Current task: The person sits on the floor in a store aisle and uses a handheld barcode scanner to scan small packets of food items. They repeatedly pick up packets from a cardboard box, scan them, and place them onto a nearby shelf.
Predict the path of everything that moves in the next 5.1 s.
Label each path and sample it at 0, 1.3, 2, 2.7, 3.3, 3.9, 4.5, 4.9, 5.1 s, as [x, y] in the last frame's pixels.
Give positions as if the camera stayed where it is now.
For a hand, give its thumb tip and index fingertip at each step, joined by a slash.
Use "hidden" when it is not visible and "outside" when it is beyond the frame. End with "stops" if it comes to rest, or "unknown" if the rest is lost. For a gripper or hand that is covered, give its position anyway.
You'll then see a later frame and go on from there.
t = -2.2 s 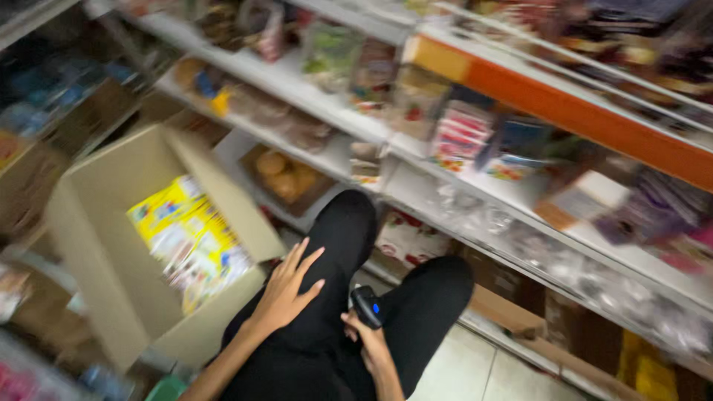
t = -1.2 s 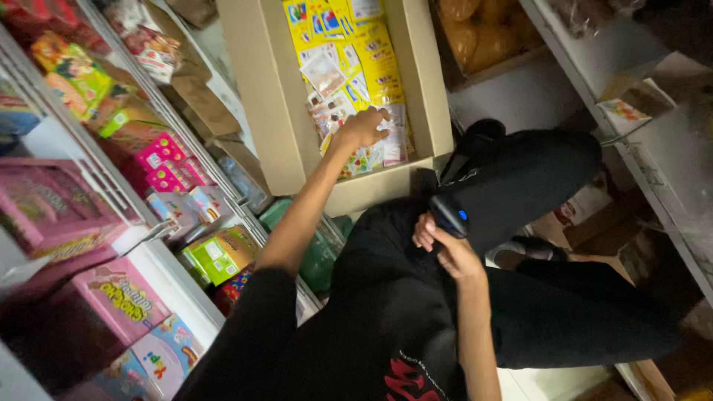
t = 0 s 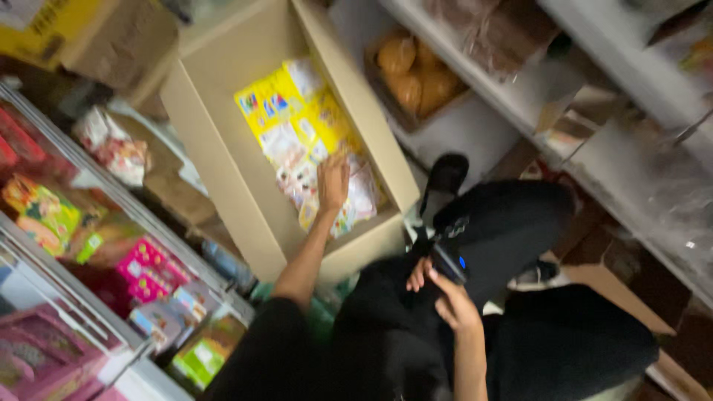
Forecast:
black handheld barcode scanner: [449, 262] [560, 318] [664, 282] [681, 290] [669, 283] [665, 282] [655, 276] [677, 288] [661, 277]
pink and white jelly powder packet: [354, 180] [512, 303] [607, 238] [617, 246] [618, 243] [613, 242] [604, 230] [607, 238] [603, 229]
left hand: [346, 165]/[344, 153] [543, 293]/[522, 289] [632, 213]/[611, 216] [631, 219]/[613, 222] [641, 218]/[616, 231] [634, 218]/[619, 226] [621, 199]/[617, 208] [605, 210]/[598, 207] [603, 213]/[605, 202]
right hand: [428, 270]/[427, 272] [543, 288]/[538, 276] [624, 262]/[644, 267] [641, 265]/[662, 270] [629, 264]/[645, 266] [627, 263]/[651, 266] [617, 258]/[628, 267] [635, 262]/[646, 268] [624, 259]/[636, 261]

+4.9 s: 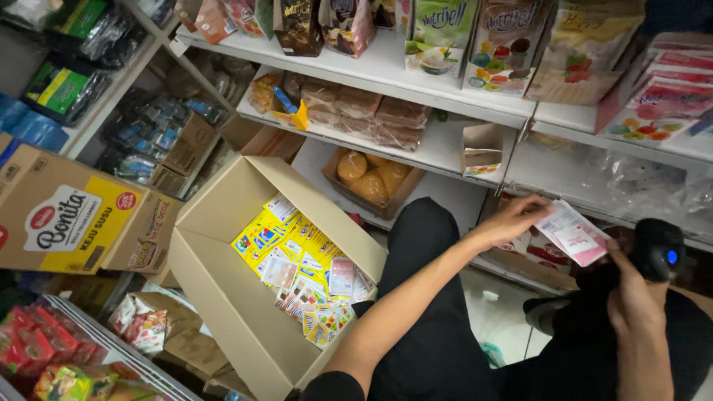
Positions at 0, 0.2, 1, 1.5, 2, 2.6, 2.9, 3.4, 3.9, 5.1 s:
black handheld barcode scanner: [658, 250] [643, 245] [563, 251] [557, 244] [644, 244] [628, 249] [637, 240] outside [655, 193] [621, 230]
pink and white jelly powder packet: [573, 232] [565, 226] [551, 200] [545, 208] [544, 198] [561, 244] [593, 228] outside outside [699, 90]
left hand: [551, 209]/[552, 208] [548, 214]/[548, 203] [522, 191]/[529, 186] [528, 199]/[529, 198] [535, 193]/[534, 193] [544, 226]/[549, 211] [589, 268]/[612, 214] [666, 118]/[708, 89] [666, 114]/[712, 82] [651, 178]/[679, 141]
right hand: [606, 243]/[620, 243] [599, 244]/[613, 241] [543, 262]/[551, 257] [538, 257]/[548, 251] [604, 237]/[627, 241] [593, 248]/[613, 244] [588, 241]/[603, 238] [694, 154]/outside [651, 192]/[676, 172] [627, 226]/[662, 203]

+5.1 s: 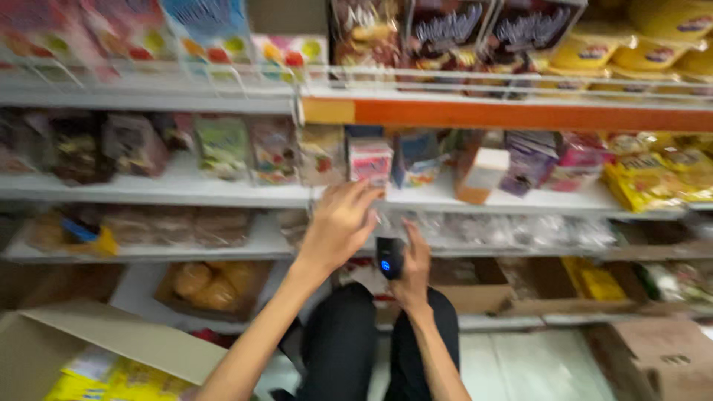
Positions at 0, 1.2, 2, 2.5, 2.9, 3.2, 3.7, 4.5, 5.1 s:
black handheld barcode scanner: [389, 257] outside [301, 338] [400, 263] [406, 267] [414, 259] [402, 261] [413, 266] [409, 261]
pink and white jelly powder packet: hidden [213, 376] [235, 374] [351, 282] [368, 272] [371, 263] [357, 263] [318, 259] [346, 272]
left hand: [370, 217]/[371, 194] [226, 386]/[193, 369] [233, 389]/[224, 366] [333, 275]/[336, 266] [348, 254]/[349, 251] [347, 271]/[359, 249] [334, 257]/[332, 255] [309, 252]/[315, 248] [343, 276]/[342, 270]
right hand: [393, 254]/[400, 234] outside [269, 358]/[268, 340] [375, 282]/[382, 278] [385, 273]/[389, 272] [389, 266]/[395, 262] [384, 269]/[386, 274] [390, 271]/[399, 268] [388, 261]/[397, 264]

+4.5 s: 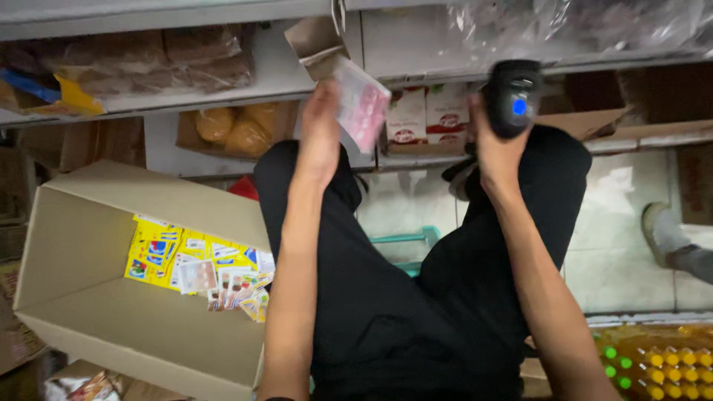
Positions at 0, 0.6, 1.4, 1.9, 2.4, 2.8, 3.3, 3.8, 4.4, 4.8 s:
black handheld barcode scanner: [513, 98] [503, 87] [548, 60] [565, 8] [534, 42] [540, 33] [548, 34] [553, 65] [321, 290] [324, 279]
pink and white jelly powder packet: [360, 104] [404, 117] [465, 86] outside outside outside outside hidden hidden hidden
pink and white jelly powder packet: hidden hidden hidden hidden hidden hidden hidden hidden [251, 265] [293, 236]
left hand: [344, 94]/[352, 84] [400, 125]/[396, 114] [432, 137]/[463, 106] outside outside outside outside [420, 41]/[413, 0] [227, 259]/[206, 250] [294, 238]/[269, 213]
right hand: [471, 108]/[485, 102] [468, 90]/[480, 94] [483, 90]/[502, 75] [516, 16]/outside [499, 43]/[543, 2] [498, 31]/outside [504, 34]/outside [495, 53]/[515, 29] [315, 325]/[300, 248] [303, 311]/[291, 252]

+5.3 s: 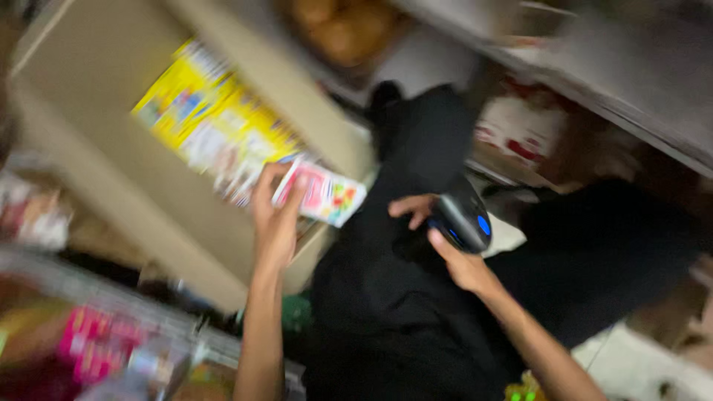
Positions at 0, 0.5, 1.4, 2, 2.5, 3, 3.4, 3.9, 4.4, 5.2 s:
black handheld barcode scanner: [461, 221] [712, 155] outside [682, 171] [690, 150] [634, 148] [681, 170] [687, 165] outside outside
pink and white jelly powder packet: [321, 192] [639, 134] [628, 175] [620, 168] [627, 145] [631, 115] [615, 137] [630, 160] outside outside
left hand: [304, 179]/[301, 181] [674, 96]/[652, 106] [642, 115]/[643, 103] [652, 197]/[701, 157] [623, 125]/[654, 99] [600, 131]/[647, 102] [618, 127]/[631, 115] [600, 188]/[674, 163] outside outside
right hand: [427, 229]/[406, 203] [654, 163]/[660, 161] [675, 174]/[682, 180] [641, 178]/[652, 175] [644, 156]/[645, 158] [597, 159]/[593, 159] [643, 162]/[644, 166] [621, 165]/[641, 164] outside outside

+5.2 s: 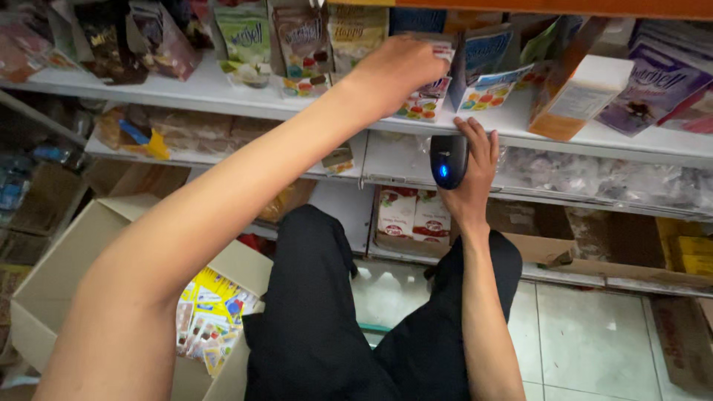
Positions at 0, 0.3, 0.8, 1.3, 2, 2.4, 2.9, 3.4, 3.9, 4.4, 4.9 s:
black handheld barcode scanner: [448, 160] [447, 162] [448, 162] [429, 197] [288, 348] [294, 345] [369, 259] [464, 178] [424, 195] [467, 165] [474, 174]
pink and white jelly powder packet: hidden hidden hidden hidden [277, 292] [279, 291] [307, 274] [426, 172] [421, 166] [412, 172] [432, 197]
left hand: [420, 78]/[435, 73] [428, 68]/[452, 38] [450, 74]/[451, 18] [339, 297]/[317, 256] [275, 293]/[263, 287] [270, 295]/[268, 284] [292, 283]/[284, 255] [412, 171]/[403, 146] [409, 162]/[404, 149] [397, 167]/[388, 150] [429, 192]/[426, 177]
right hand: [440, 156]/[448, 135] [438, 159]/[445, 138] [441, 158]/[448, 137] [400, 183]/[421, 156] [270, 375]/[270, 345] [268, 371]/[276, 344] [356, 284]/[365, 244] [448, 196]/[453, 191] [433, 215]/[433, 207] [452, 178]/[461, 180] [454, 184]/[459, 186]

